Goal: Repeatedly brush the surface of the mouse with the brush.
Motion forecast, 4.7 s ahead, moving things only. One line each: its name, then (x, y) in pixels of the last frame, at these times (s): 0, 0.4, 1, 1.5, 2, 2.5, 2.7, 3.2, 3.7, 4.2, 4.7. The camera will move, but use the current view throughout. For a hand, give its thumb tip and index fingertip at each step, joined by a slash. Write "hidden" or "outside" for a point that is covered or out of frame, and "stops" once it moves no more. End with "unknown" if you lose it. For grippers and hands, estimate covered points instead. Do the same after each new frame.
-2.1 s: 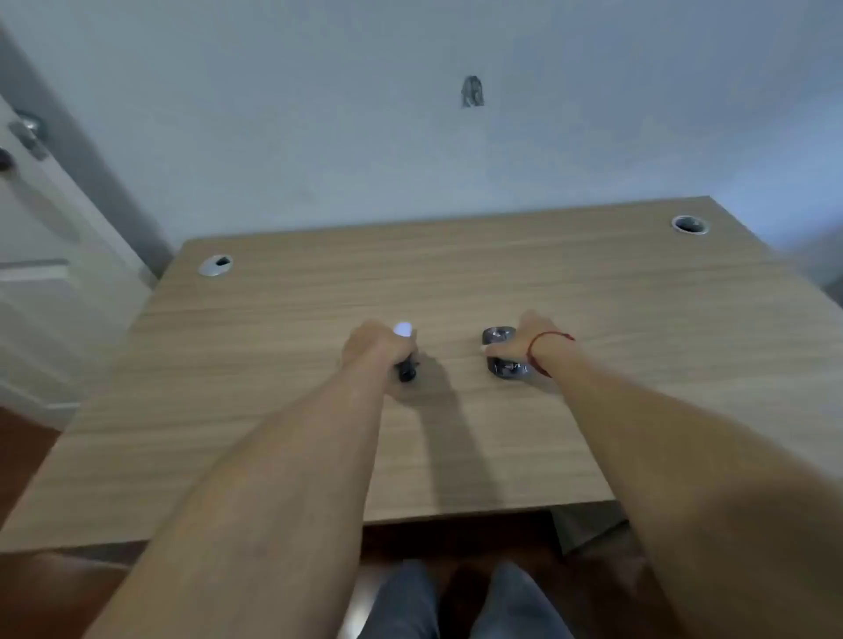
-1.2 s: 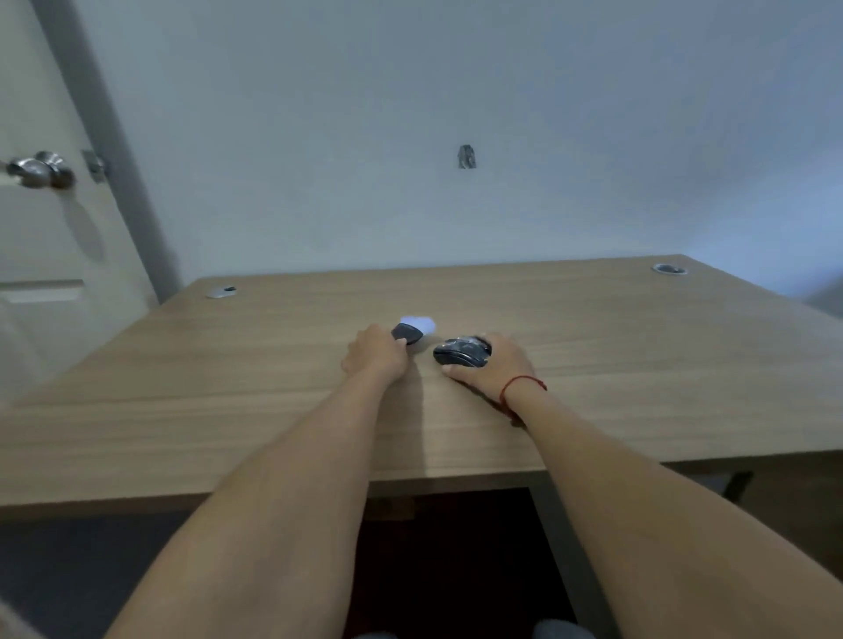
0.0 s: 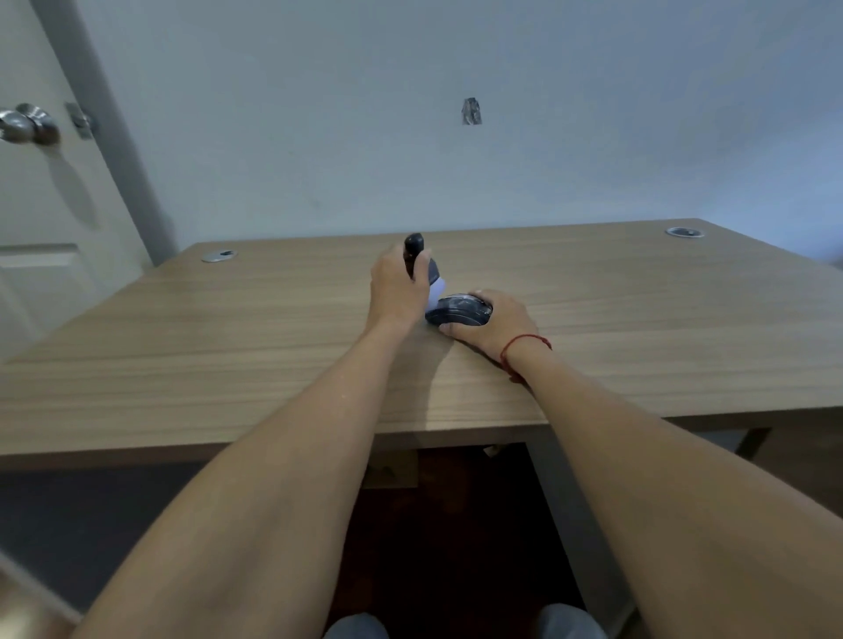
black-handled brush with white bristles: (425, 269) (451, 263) (410, 301) (417, 277) (429, 278) (406, 288) (404, 281) (429, 268) (436, 282) (432, 281) (459, 272)
left hand: (422, 255)/(416, 266) (446, 251)/(436, 262) (412, 285)/(400, 298) (413, 259)/(405, 272) (425, 263)/(416, 274) (401, 276)/(395, 283) (399, 268)/(393, 276) (424, 251)/(422, 271) (441, 264)/(430, 282) (434, 265)/(431, 281) (458, 250)/(449, 273)
right hand: (435, 327)/(455, 307) (436, 328)/(465, 309) (439, 327)/(463, 309) (449, 326)/(471, 286) (457, 329)/(470, 290) (485, 318)/(497, 283) (494, 312)/(484, 300) (427, 333)/(465, 318) (431, 334)/(463, 319) (433, 333)/(463, 311) (437, 331)/(465, 309)

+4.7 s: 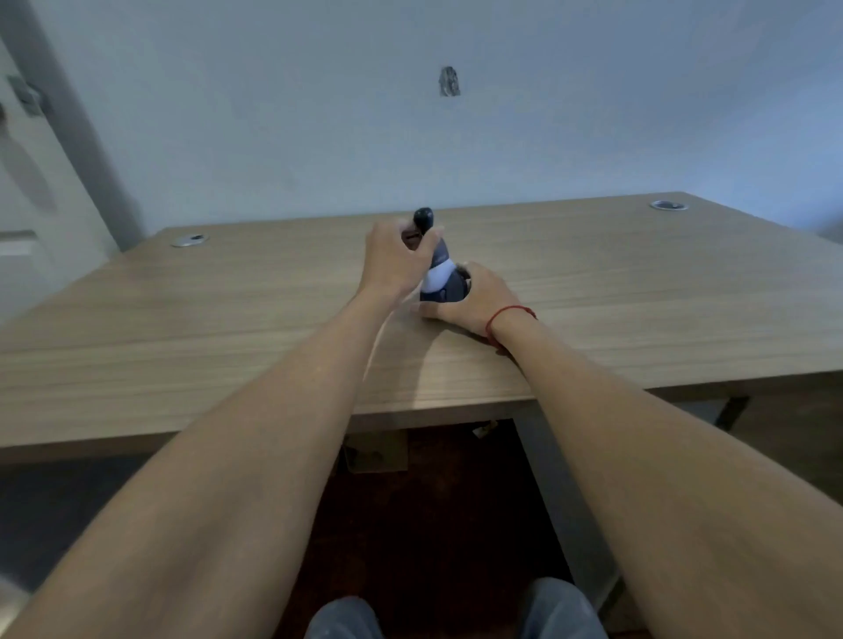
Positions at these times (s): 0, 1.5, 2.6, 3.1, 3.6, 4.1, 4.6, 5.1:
black-handled brush with white bristles: (433, 248) (424, 248) (409, 241) (398, 260) (403, 248) (426, 242) (403, 261) (423, 240)
left hand: (431, 224)/(423, 249) (421, 225)/(416, 242) (404, 225)/(398, 242) (404, 248)/(395, 257) (404, 226)/(397, 244) (426, 222)/(416, 236) (407, 244)/(398, 255) (426, 220)/(417, 233)
right hand: (412, 309)/(442, 286) (422, 306)/(444, 296) (427, 296)/(447, 272) (437, 288)/(457, 263) (428, 281)/(454, 272) (417, 307)/(443, 294) (412, 307)/(441, 278) (408, 308)/(462, 253)

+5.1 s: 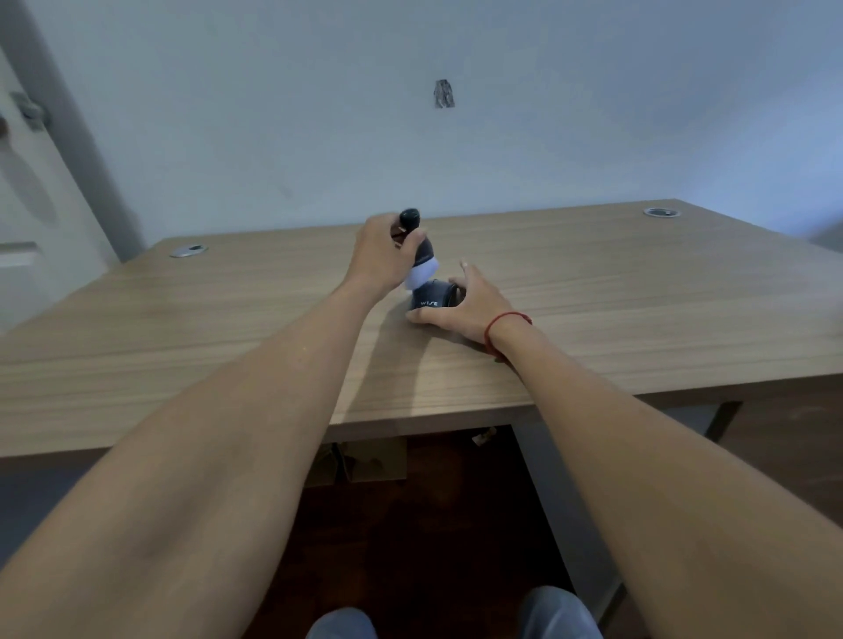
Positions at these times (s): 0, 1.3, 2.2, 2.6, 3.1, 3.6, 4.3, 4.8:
black-handled brush with white bristles: (418, 248) (393, 281) (399, 292) (401, 259) (395, 281) (396, 258) (393, 259) (403, 251)
left hand: (420, 228)/(412, 242) (389, 260)/(389, 276) (398, 268)/(393, 284) (398, 238)/(396, 260) (402, 263)/(390, 266) (401, 231)/(388, 253) (402, 243)/(392, 244) (406, 232)/(399, 249)
right hand: (403, 315)/(456, 260) (427, 285)/(429, 274) (426, 280)/(430, 279) (427, 278)/(438, 280) (412, 313)/(452, 280) (428, 312)/(442, 284) (428, 318)/(432, 284) (415, 299)/(443, 287)

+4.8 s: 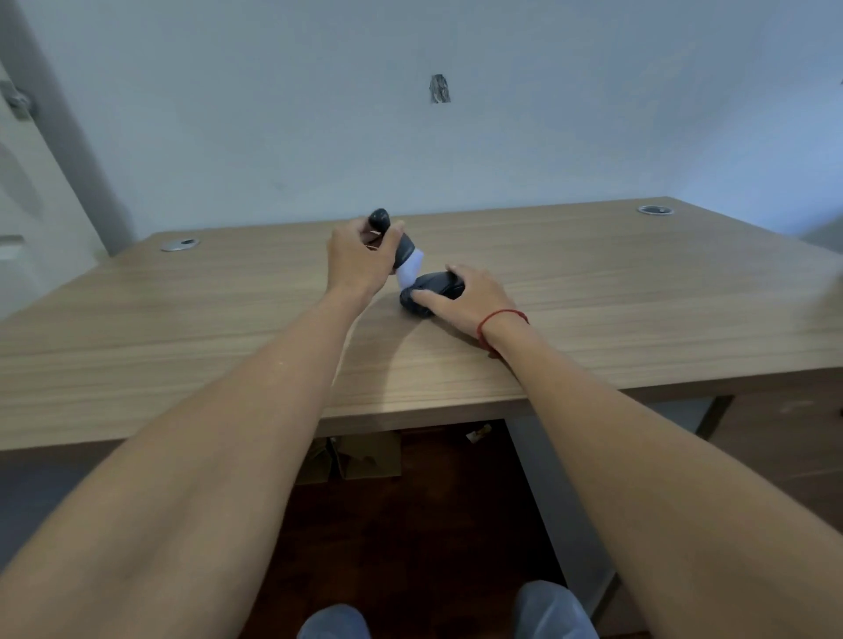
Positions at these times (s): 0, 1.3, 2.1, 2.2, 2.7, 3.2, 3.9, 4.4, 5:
black-handled brush with white bristles: (398, 245) (396, 271) (395, 259) (405, 248) (420, 257) (405, 257) (409, 251) (405, 270) (410, 252)
dark computer mouse: (431, 292) (431, 293) (436, 289) (436, 289) (439, 291) (433, 294) (429, 294) (447, 297) (457, 297)
left hand: (401, 225)/(394, 244) (404, 247)/(388, 269) (398, 232)/(389, 258) (407, 223)/(399, 251) (423, 231)/(408, 254) (414, 238)/(403, 258) (419, 237)/(409, 251) (410, 247)/(396, 273) (418, 230)/(405, 252)
right hand: (411, 293)/(439, 282) (394, 310)/(433, 281) (407, 309)/(435, 272) (408, 310)/(434, 275) (412, 304)/(457, 258) (413, 310)/(444, 273) (423, 305)/(435, 276) (424, 280)/(453, 277) (428, 323)/(468, 281)

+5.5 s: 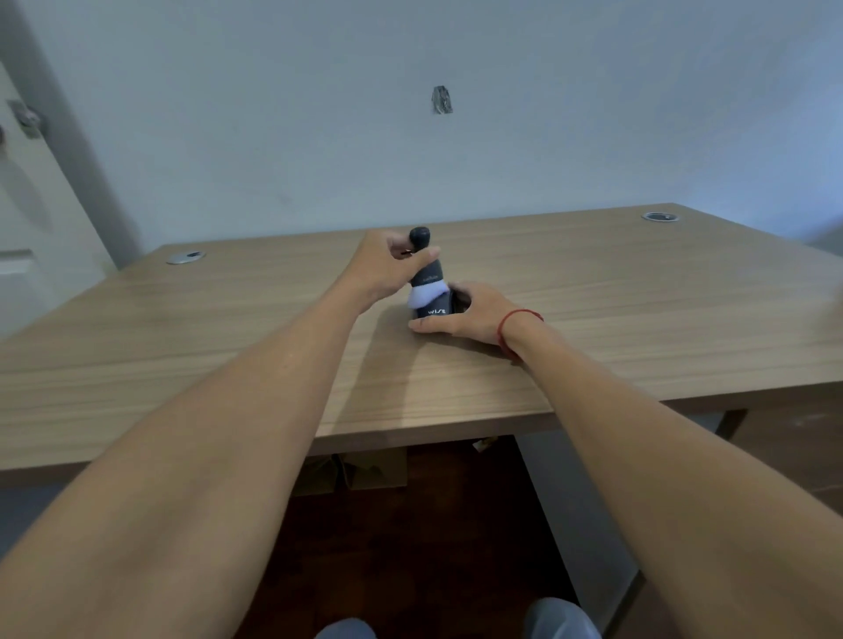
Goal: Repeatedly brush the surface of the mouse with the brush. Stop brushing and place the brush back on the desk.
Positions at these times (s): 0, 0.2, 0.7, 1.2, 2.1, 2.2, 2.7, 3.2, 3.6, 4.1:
black-handled brush with white bristles: (425, 267) (419, 260) (398, 275) (393, 284) (440, 267) (440, 272) (402, 257) (394, 278) (384, 281) (374, 276)
left hand: (434, 249)/(427, 260) (424, 242)/(420, 252) (409, 257)/(396, 270) (396, 260)/(385, 282) (448, 248)/(437, 260) (446, 253)/(437, 263) (406, 239)/(399, 259) (396, 255)/(387, 270) (393, 258)/(382, 278) (382, 271)/(374, 281)
right hand: (405, 327)/(429, 311) (395, 328)/(428, 309) (397, 327)/(432, 308) (397, 325)/(434, 311) (389, 321)/(441, 276) (390, 321)/(456, 264) (398, 319)/(441, 273) (396, 318)/(426, 283) stops

